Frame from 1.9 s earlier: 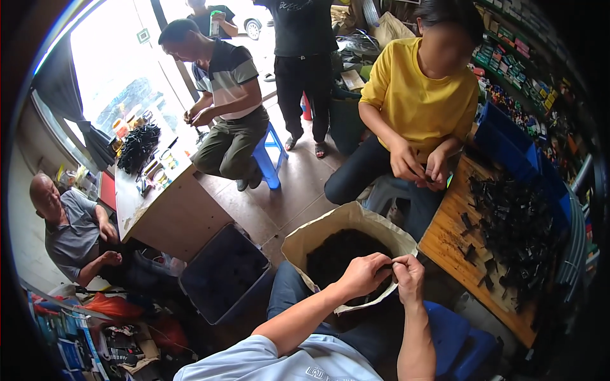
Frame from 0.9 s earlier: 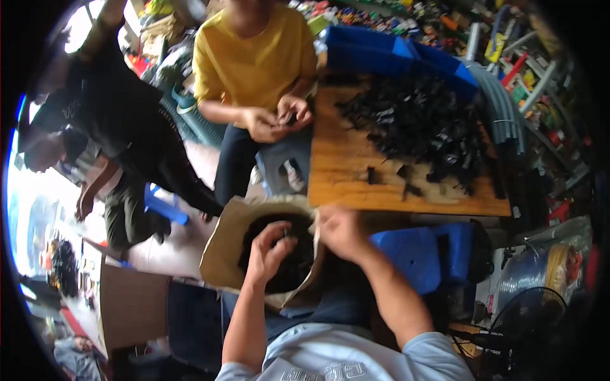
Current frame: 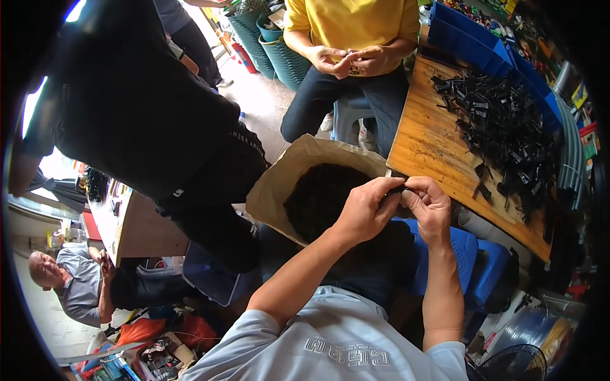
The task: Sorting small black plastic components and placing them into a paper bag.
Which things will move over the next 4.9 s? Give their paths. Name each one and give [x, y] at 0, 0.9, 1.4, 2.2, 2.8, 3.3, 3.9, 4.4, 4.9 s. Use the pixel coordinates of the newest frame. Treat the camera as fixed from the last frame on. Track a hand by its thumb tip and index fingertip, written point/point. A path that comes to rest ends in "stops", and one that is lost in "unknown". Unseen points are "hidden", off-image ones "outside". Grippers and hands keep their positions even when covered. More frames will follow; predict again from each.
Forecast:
small black plastic component: [397, 188] [378, 186] [380, 211] hidden hidden hidden hidden hidden hidden
small black plastic component: [483, 191] [483, 191] [483, 191] [435, 212] [386, 199] [376, 201] [378, 202] [376, 205] [371, 205]
left hand: [397, 197]/[401, 180] [375, 192]/[382, 181] [381, 221]/[386, 207] [391, 220]/[393, 198] [384, 210]/[383, 193] [384, 211]/[382, 194] [380, 211]/[382, 198] [379, 217]/[378, 199] [373, 210]/[372, 205]
right hand: [404, 194]/[407, 185] [391, 208]/[392, 204] [387, 215]/[387, 217] [449, 204]/[443, 207] [397, 189]/[392, 197] [390, 195]/[385, 187] [392, 198]/[384, 195] [386, 208]/[381, 194] [379, 205]/[377, 199]

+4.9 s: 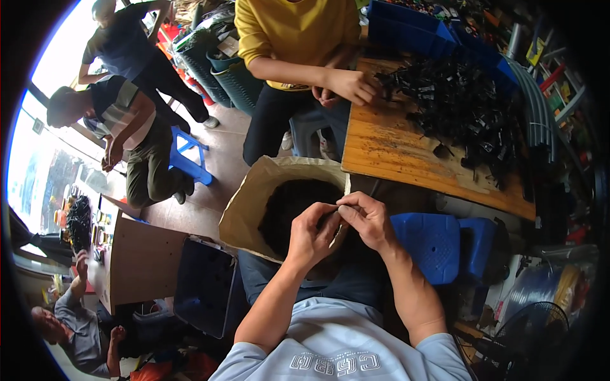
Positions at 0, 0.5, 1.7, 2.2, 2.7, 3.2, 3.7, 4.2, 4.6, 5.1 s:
small black plastic component: [334, 211] [324, 223] hidden hidden hidden hidden hidden hidden hidden hidden
small black plastic component: hidden hidden [382, 206] [352, 212] [345, 217] [347, 220] [297, 222] [305, 222] hidden hidden
small black plastic component: hidden hidden hidden hidden hidden hidden hidden [460, 141] [343, 213] [327, 216]
left hand: [337, 215]/[336, 211] [312, 224]/[315, 218] [359, 219]/[358, 205] [350, 217]/[349, 212] [340, 221]/[344, 216] [345, 230]/[347, 215] [292, 206]/[301, 207] [303, 207]/[308, 205] [338, 222]/[334, 208] [326, 218]/[327, 216]
right hand: [342, 209]/[339, 204] [325, 231]/[324, 226] [393, 207]/[390, 202] [358, 214]/[353, 204] [347, 223]/[347, 220] [353, 228]/[352, 225] [442, 136]/[444, 125] [456, 139]/[457, 136] [355, 204]/[349, 204] [335, 217]/[330, 212]

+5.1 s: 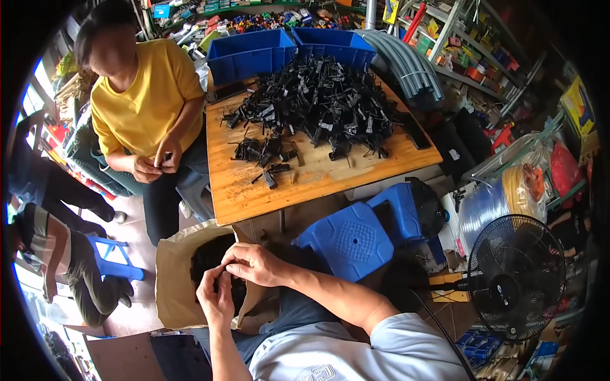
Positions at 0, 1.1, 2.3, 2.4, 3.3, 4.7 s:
small black plastic component: [225, 270] [235, 261] [212, 286] [213, 286] hidden hidden
small black plastic component: hidden hidden hidden hidden [218, 263] [243, 264]
left hand: [225, 272]/[225, 269] [237, 271]/[235, 262] [203, 273]/[202, 271] [207, 270]/[206, 268] [220, 266]/[222, 261] [245, 271]/[244, 265]
right hand: [230, 267]/[225, 265] [239, 260]/[239, 261] [278, 170]/[275, 163] [282, 166]/[278, 159] [225, 259]/[222, 258] [252, 270]/[252, 267]

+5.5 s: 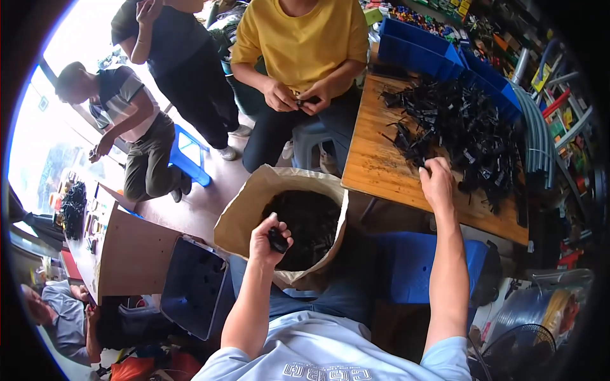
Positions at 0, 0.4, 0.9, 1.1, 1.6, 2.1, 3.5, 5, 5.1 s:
small black plastic component: [277, 239] [296, 233] hidden hidden hidden hidden hidden hidden hidden
small black plastic component: hidden hidden [332, 214] [322, 213] [303, 218] [302, 224] [314, 227] [295, 212] [295, 212]
left hand: [272, 216]/[275, 221] [302, 215]/[304, 213] [332, 226]/[324, 208] [321, 214]/[314, 212] [304, 222]/[307, 221] [305, 220]/[303, 226] [312, 230]/[318, 221] [286, 206]/[296, 197] [286, 206]/[297, 196]
right hand: [425, 167]/[429, 162] [441, 172]/[440, 157] [344, 195]/[344, 205] [327, 192]/[326, 203] [310, 216]/[308, 217] [313, 221]/[307, 223] [321, 224]/[323, 226] [424, 150]/[429, 147] [425, 151]/[428, 147]

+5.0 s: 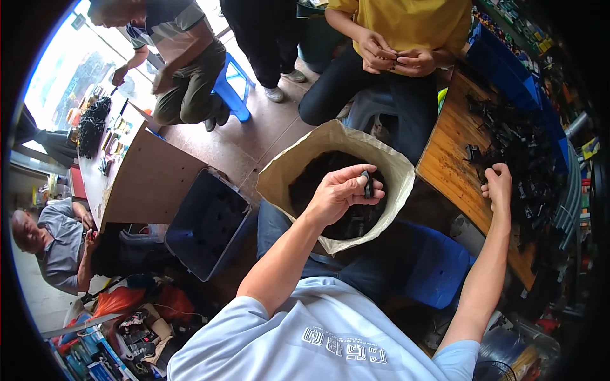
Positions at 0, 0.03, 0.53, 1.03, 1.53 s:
small black plastic component: [484, 177] [484, 177] [492, 193] [482, 207] [418, 196]
left hand: [361, 175]/[372, 169] [361, 175]/[372, 168] [366, 179]/[378, 173] [365, 181]/[373, 178] [373, 190]/[377, 184]
right hand: [489, 169]/[492, 167] [490, 170]/[492, 167] [498, 189]/[495, 181] [491, 209]/[491, 201] [433, 202]/[431, 190]

